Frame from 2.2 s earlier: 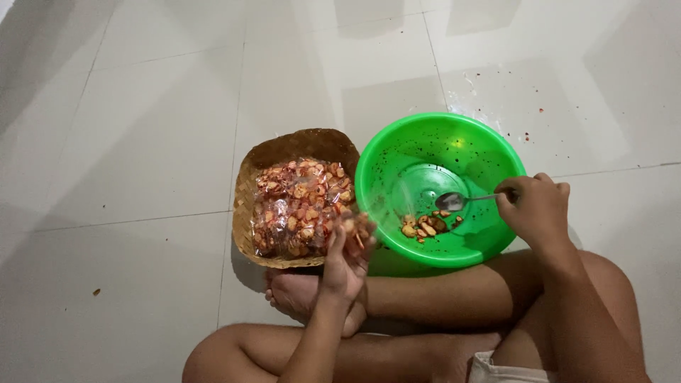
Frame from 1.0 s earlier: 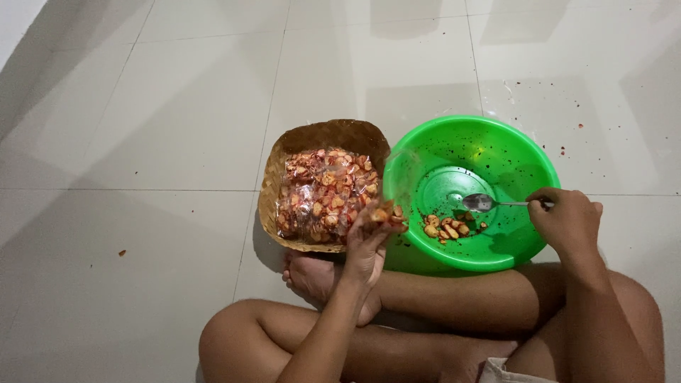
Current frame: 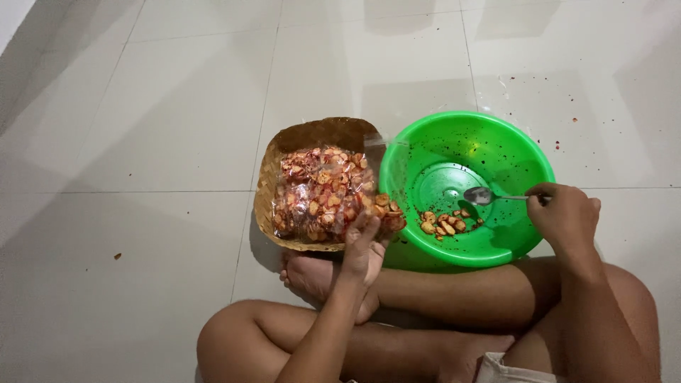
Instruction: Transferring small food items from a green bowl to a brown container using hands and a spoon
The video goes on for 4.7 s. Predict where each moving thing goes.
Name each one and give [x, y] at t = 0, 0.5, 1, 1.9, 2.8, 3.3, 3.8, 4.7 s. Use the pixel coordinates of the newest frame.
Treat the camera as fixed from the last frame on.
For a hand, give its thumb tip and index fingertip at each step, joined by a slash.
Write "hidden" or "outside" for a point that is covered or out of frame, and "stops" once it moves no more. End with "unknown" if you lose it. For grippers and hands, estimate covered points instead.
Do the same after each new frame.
metal spoon: [501, 197] [511, 206] [460, 228] [496, 199] [484, 197] [475, 203] [489, 190] [464, 203]
small clear snack bag: [383, 206] [375, 202] [372, 208] [393, 225] [390, 216] stops
left hand: [379, 220]/[372, 210] [371, 213]/[362, 200] [368, 216]/[361, 213] [391, 223]/[379, 206] [399, 228]/[371, 204] [399, 228]/[371, 205] [400, 228]/[374, 204] [392, 231]/[374, 204]
right hand: [537, 199]/[527, 197] [540, 216]/[531, 206] [491, 231]/[480, 226] [534, 206]/[525, 202] [523, 200]/[514, 197] [507, 203]/[500, 198] [532, 199]/[519, 191] [515, 209]/[502, 210]

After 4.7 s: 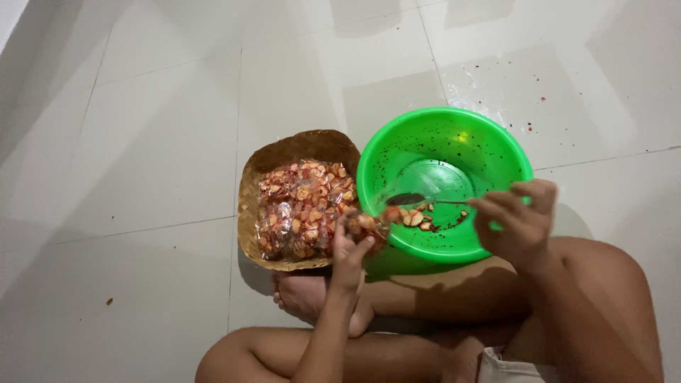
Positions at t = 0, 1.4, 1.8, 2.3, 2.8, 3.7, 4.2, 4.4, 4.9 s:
metal spoon: [434, 201] [449, 202] [458, 197] [478, 180] [443, 186] [458, 192] [446, 200] [465, 202] [451, 216]
small clear snack bag: [372, 223] [359, 220] stops
left hand: [372, 237]/[353, 211] [353, 231]/[338, 209] [356, 229]/[340, 209] [359, 231]/[347, 212] [359, 232]/[344, 211] [356, 231]/[342, 208] stops
right hand: [483, 201]/[471, 203] [481, 201]/[470, 199] [491, 197]/[480, 193] [521, 184]/[507, 179] [493, 189]/[474, 189] [483, 196]/[478, 192] [479, 201]/[470, 197] [494, 200]/[488, 199] [483, 211]/[468, 213]

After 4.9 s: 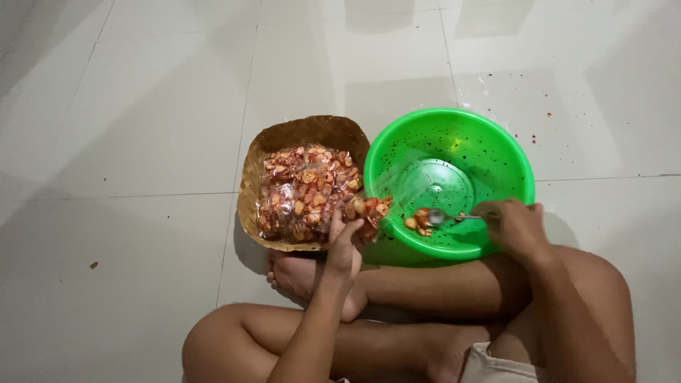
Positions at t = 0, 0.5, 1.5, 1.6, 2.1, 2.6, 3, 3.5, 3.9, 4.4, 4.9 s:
metal spoon: [455, 217] [441, 214] [490, 173] [484, 174] [434, 204] [454, 230] [468, 204] [479, 203] stops
right hand: [488, 215]/[472, 215] [478, 217]/[465, 211] [534, 191]/[518, 187] [520, 195]/[507, 185] [469, 206]/[456, 209] [494, 229]/[473, 227] [513, 208]/[493, 205] [515, 205]/[501, 208] stops

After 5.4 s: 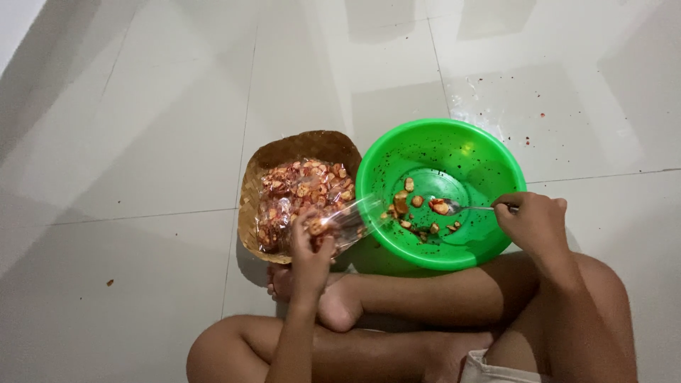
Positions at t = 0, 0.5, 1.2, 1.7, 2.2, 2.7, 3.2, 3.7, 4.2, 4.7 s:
metal spoon: [469, 207] [474, 205] [462, 187] [437, 226] [462, 204] [430, 214] [533, 156] [510, 162] [465, 220] [444, 235]
small clear snack bag: [335, 222] [351, 198] [365, 202] [334, 238] [336, 238] [368, 236] [395, 183] [431, 171] stops
left hand: [331, 239]/[317, 212] [364, 213]/[349, 195] [375, 209]/[350, 197] [335, 245]/[314, 231] [337, 244]/[317, 228] [364, 246]/[344, 222] [402, 194]/[385, 183] [439, 182]/[427, 174] [279, 221]/[260, 203] [268, 229]/[265, 226]
right hand: [506, 208]/[492, 213] [510, 206]/[497, 208] [485, 204]/[478, 195] [462, 221]/[455, 224] [499, 202]/[491, 197] [466, 214]/[451, 211] [575, 179]/[558, 163] [553, 181]/[537, 165] [489, 221]/[477, 213] [465, 244]/[459, 241]

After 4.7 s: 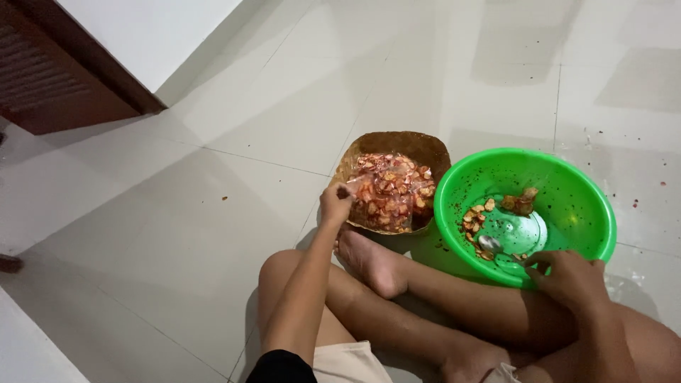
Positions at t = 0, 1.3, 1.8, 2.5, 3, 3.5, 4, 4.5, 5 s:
metal spoon: [511, 255] [502, 236] [505, 237] [506, 235] [504, 234] [508, 233] [521, 241] [526, 242] [528, 243]
small clear snack bag: [370, 187] [428, 182] [492, 210] [489, 219] [361, 168] [373, 162] hidden hidden hidden
small clear snack bag: hidden hidden hidden hidden [383, 205] [383, 205] [407, 198] [501, 219] [512, 212]
left hand: [353, 196]/[352, 192] [415, 181]/[407, 169] [482, 217]/[479, 207] [486, 238]/[471, 201] [345, 165]/[346, 170] [380, 190]/[375, 174] [404, 198]/[403, 188] [493, 227]/[492, 208] [509, 227]/[508, 223]
right hand: [530, 270]/[525, 267] [512, 231]/[514, 229] [513, 222]/[507, 231] [502, 227]/[498, 229] [506, 222]/[498, 230] [509, 223]/[501, 231] [518, 217]/[515, 238] [506, 219]/[502, 223] [518, 216]/[514, 220]

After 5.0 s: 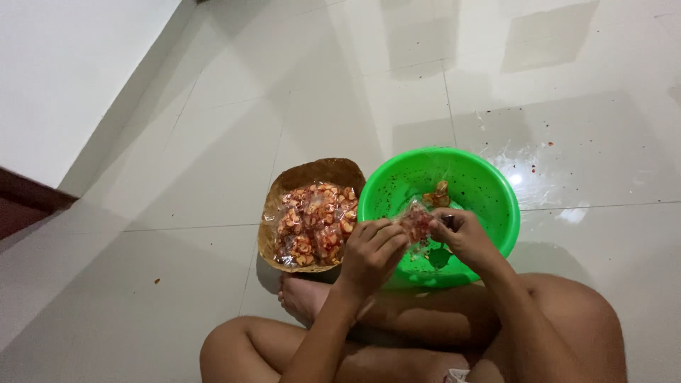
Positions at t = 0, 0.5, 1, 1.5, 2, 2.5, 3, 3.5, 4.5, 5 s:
metal spoon: [443, 245] [440, 246] [440, 246] [437, 243] [445, 244] [442, 245] [440, 235] [451, 216] [452, 208] [433, 224]
small clear snack bag: [415, 223] [423, 218] [417, 222] [427, 213] [416, 205] [411, 208] [411, 222] [415, 232] [345, 231] [349, 227]
left hand: [410, 242]/[409, 239] [412, 237]/[414, 234] [400, 230]/[399, 229] [424, 217]/[418, 219] [381, 190]/[382, 194] [384, 158]/[385, 161] [423, 188]/[429, 182] [388, 225]/[412, 234] [333, 220]/[334, 220] [339, 219]/[342, 218]
right hand: [426, 221]/[425, 226] [424, 234]/[428, 220] [419, 235]/[424, 223] [418, 230]/[423, 215] [429, 221]/[431, 210] [429, 224]/[427, 207] [419, 213]/[420, 208] [442, 207]/[435, 217] [483, 195]/[475, 193] [457, 210]/[454, 214]

